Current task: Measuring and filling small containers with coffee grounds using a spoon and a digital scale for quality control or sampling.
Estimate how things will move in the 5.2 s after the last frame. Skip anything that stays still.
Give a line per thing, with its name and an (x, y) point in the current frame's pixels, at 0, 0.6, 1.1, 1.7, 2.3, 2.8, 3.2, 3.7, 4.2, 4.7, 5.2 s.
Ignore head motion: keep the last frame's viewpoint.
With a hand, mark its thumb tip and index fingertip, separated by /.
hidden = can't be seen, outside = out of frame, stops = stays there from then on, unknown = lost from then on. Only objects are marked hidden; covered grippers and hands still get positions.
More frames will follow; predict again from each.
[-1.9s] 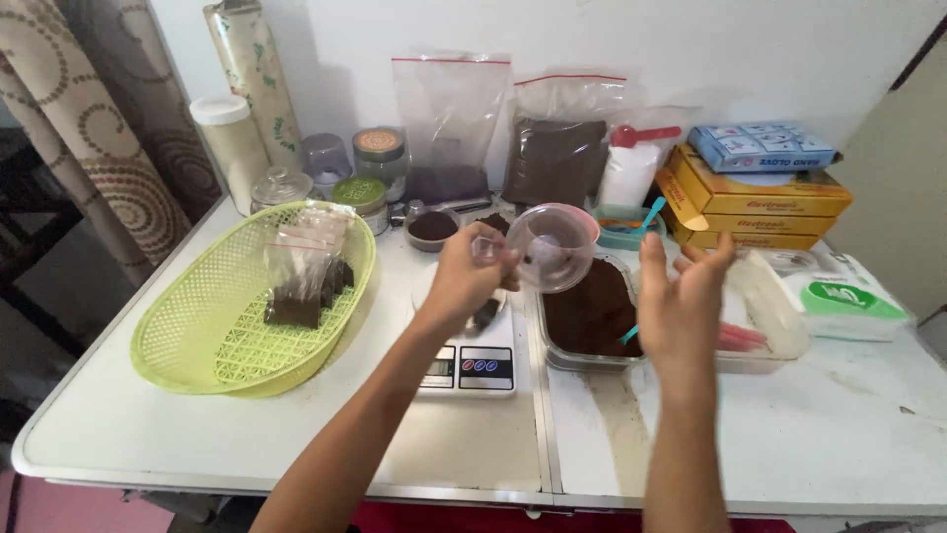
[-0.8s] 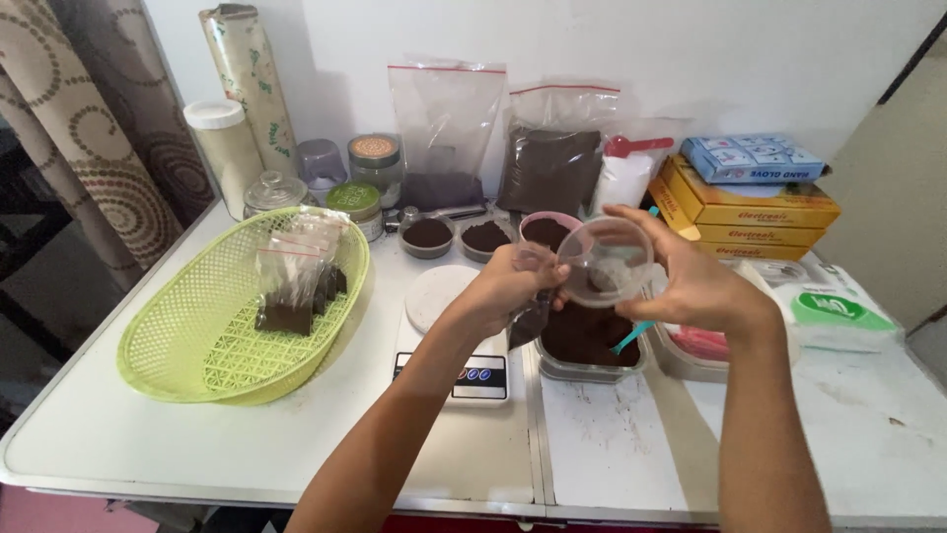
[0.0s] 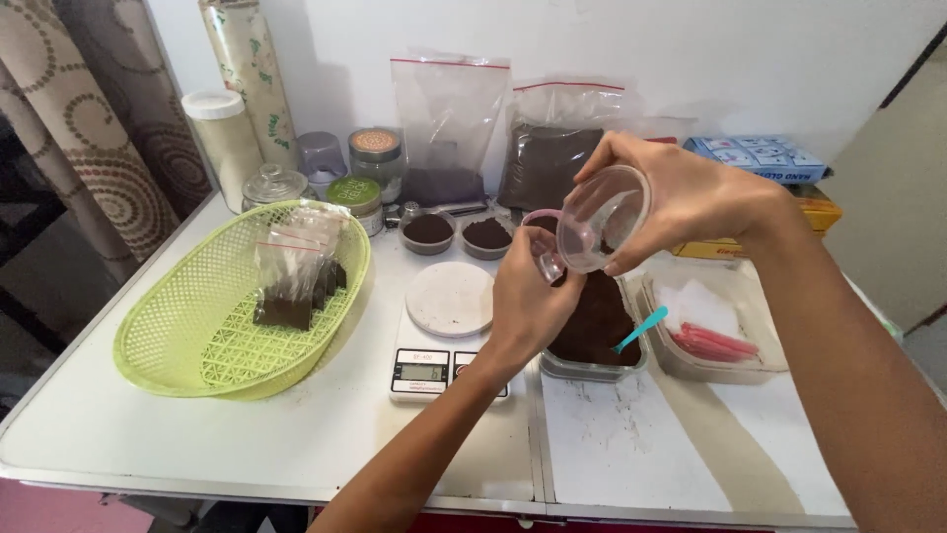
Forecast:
clear plastic cup: (604, 219) (564, 222) (542, 249) (549, 253) (556, 236) (461, 280) (452, 282) stops
small zip bag of coffee grounds: (547, 266) (545, 272) hidden hidden (467, 241) (411, 279) (403, 237) (482, 235) (463, 246) (460, 259) (477, 277)
left hand: (587, 259)/(557, 250) (593, 268)/(546, 221) (590, 274)/(540, 226) (591, 277)/(533, 222) (471, 215)/(457, 196) (434, 211)/(413, 235) (432, 202)/(411, 212) (466, 229)/(454, 218) (453, 217)/(445, 211) (462, 228)/(455, 223) (487, 245)/(479, 237)
right hand: (608, 273)/(584, 193) (578, 282)/(543, 206) (558, 271)/(537, 235) (561, 283)/(524, 239) (532, 280)/(561, 197) (431, 303)/(477, 231) (444, 268)/(450, 215) (492, 209)/(496, 206) (485, 225)/(489, 226) (494, 231)/(498, 231) (487, 225)/(486, 231)

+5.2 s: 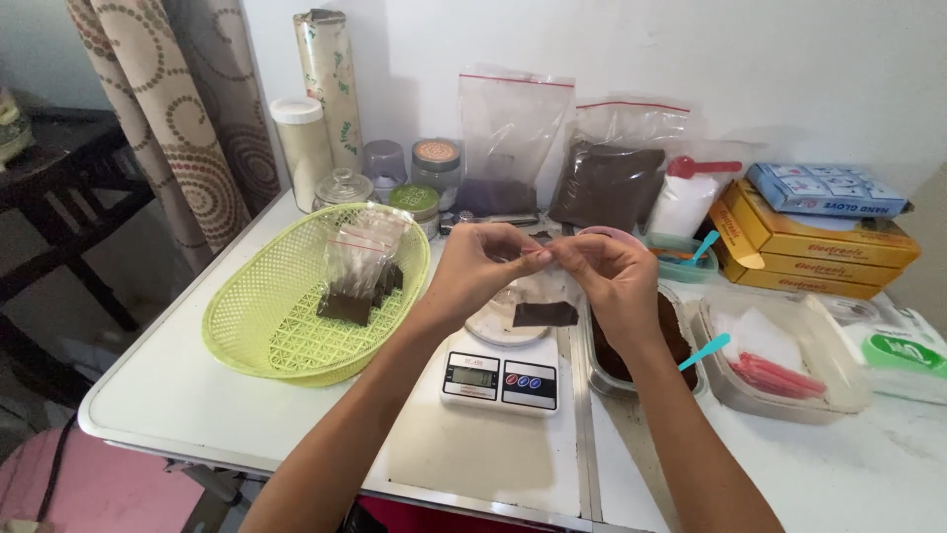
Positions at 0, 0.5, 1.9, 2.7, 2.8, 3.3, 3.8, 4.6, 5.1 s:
small zip bag of coffee grounds: (546, 290) (536, 295) (333, 297) (348, 289) stops
teal plastic spoon: (701, 354) (701, 354) (701, 354) (701, 354) (701, 354) (701, 354) (702, 350) (715, 323) (711, 319)
left hand: (558, 260)/(548, 251) (556, 260)/(549, 252) (301, 271)/(308, 261) (306, 239)/(329, 212) (302, 223)/(330, 205) (502, 312)/(530, 255) (476, 239)/(504, 235) (462, 251)/(495, 261) (453, 250)/(488, 260)
right hand: (559, 240)/(556, 246) (553, 250)/(551, 253) (341, 275)/(341, 270) (430, 252)/(406, 247) (477, 261)/(432, 251) (700, 298)/(712, 285) (677, 326)/(672, 349) (715, 303)/(702, 317) (701, 304)/(689, 312)

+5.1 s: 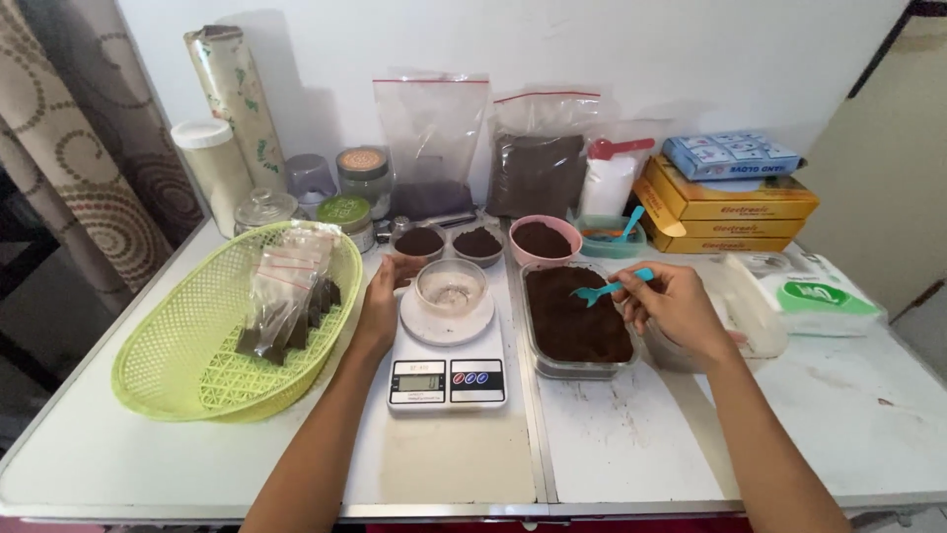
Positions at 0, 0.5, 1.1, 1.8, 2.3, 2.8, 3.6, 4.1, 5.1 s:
teal plastic spoon: (610, 287) (607, 296) (612, 295) (606, 327) (596, 310) (604, 289) (577, 281) (598, 293) (628, 283)
left hand: (381, 256)/(420, 261) (388, 254)/(423, 262) (394, 258)/(425, 269) stops
right hand: (621, 275)/(613, 284) (614, 282)/(608, 291) (617, 284)/(614, 296) (617, 315)/(619, 326) (611, 298)/(606, 300) (623, 278)/(619, 283) (589, 293)/(588, 279) (610, 302)/(603, 290) (639, 269)/(635, 281)

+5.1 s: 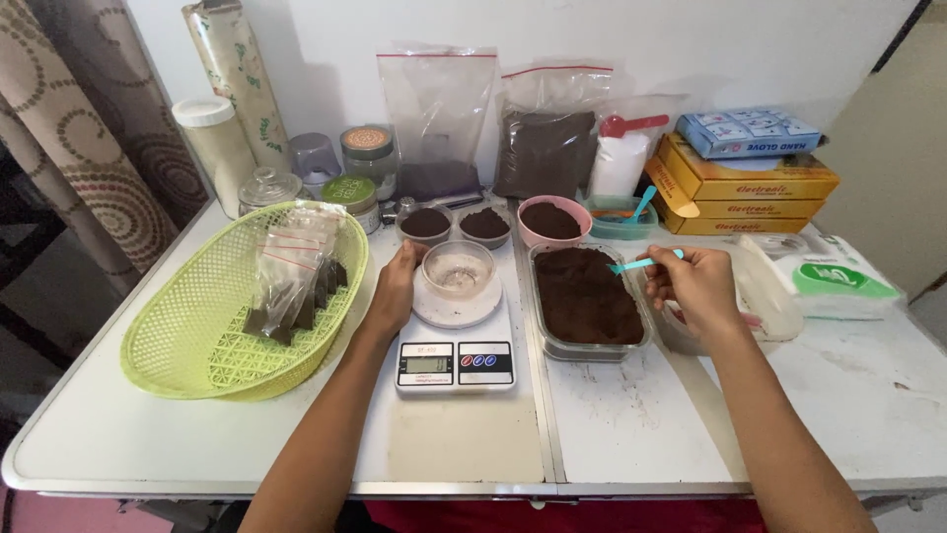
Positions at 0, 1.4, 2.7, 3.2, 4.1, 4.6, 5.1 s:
teal plastic spoon: (639, 264) (542, 254) (634, 273) (631, 268) (521, 248) (613, 259) (617, 274)
right hand: (650, 250)/(646, 262) (557, 243)/(555, 255) (644, 261)/(642, 271) (648, 254)/(649, 265) (529, 242)/(524, 246) (630, 252)/(628, 254) (628, 265)/(623, 268)

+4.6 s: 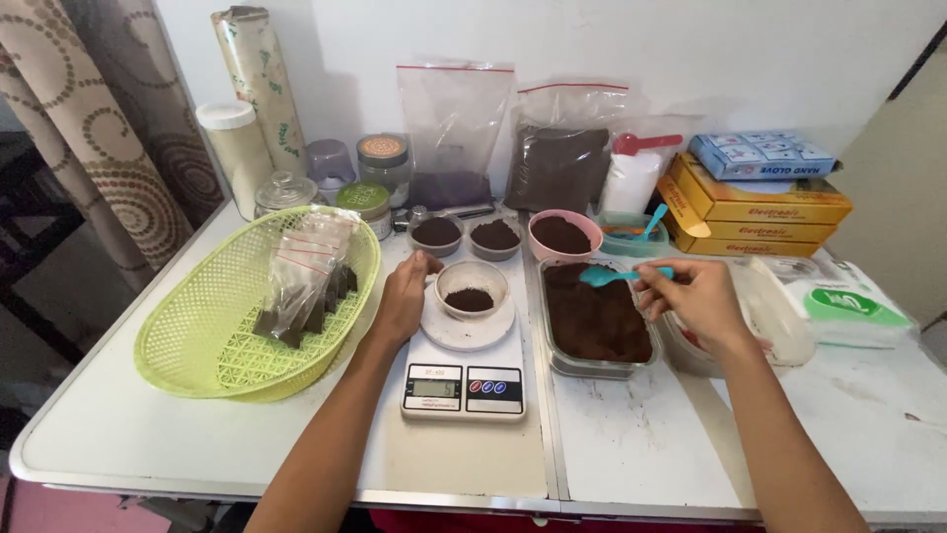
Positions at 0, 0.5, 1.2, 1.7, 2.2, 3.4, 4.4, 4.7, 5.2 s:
teal plastic spoon: (624, 275) (628, 290) (636, 287) (631, 286) (546, 272) (659, 287) (641, 293) (638, 289) (615, 274)
right hand: (642, 269)/(640, 271) (639, 282)/(634, 285) (651, 280)/(647, 283) (647, 280)/(645, 286) (566, 264)/(564, 273) (666, 268)/(667, 294) (652, 275)/(643, 292) (648, 271)/(640, 287) (627, 262)/(618, 271)

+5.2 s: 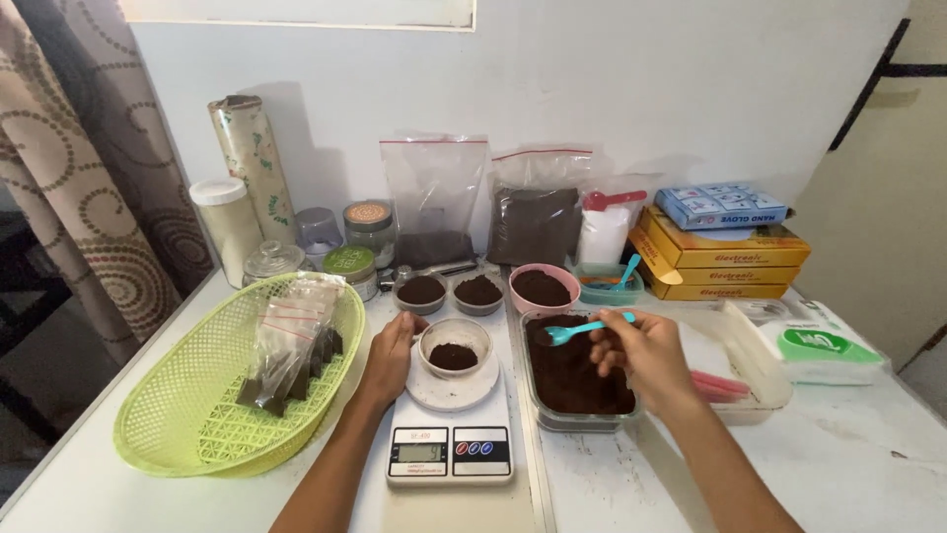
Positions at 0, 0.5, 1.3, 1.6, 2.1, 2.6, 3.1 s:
teal plastic spoon: (589, 326) (485, 349) (611, 341) (626, 334) (602, 328) (495, 332) (484, 340)
right hand: (599, 313)/(591, 322) (492, 361)/(484, 348) (615, 327)/(612, 342) (633, 321)/(629, 333) (615, 315)/(612, 325) (509, 321)/(505, 334) (495, 343)/(487, 335)

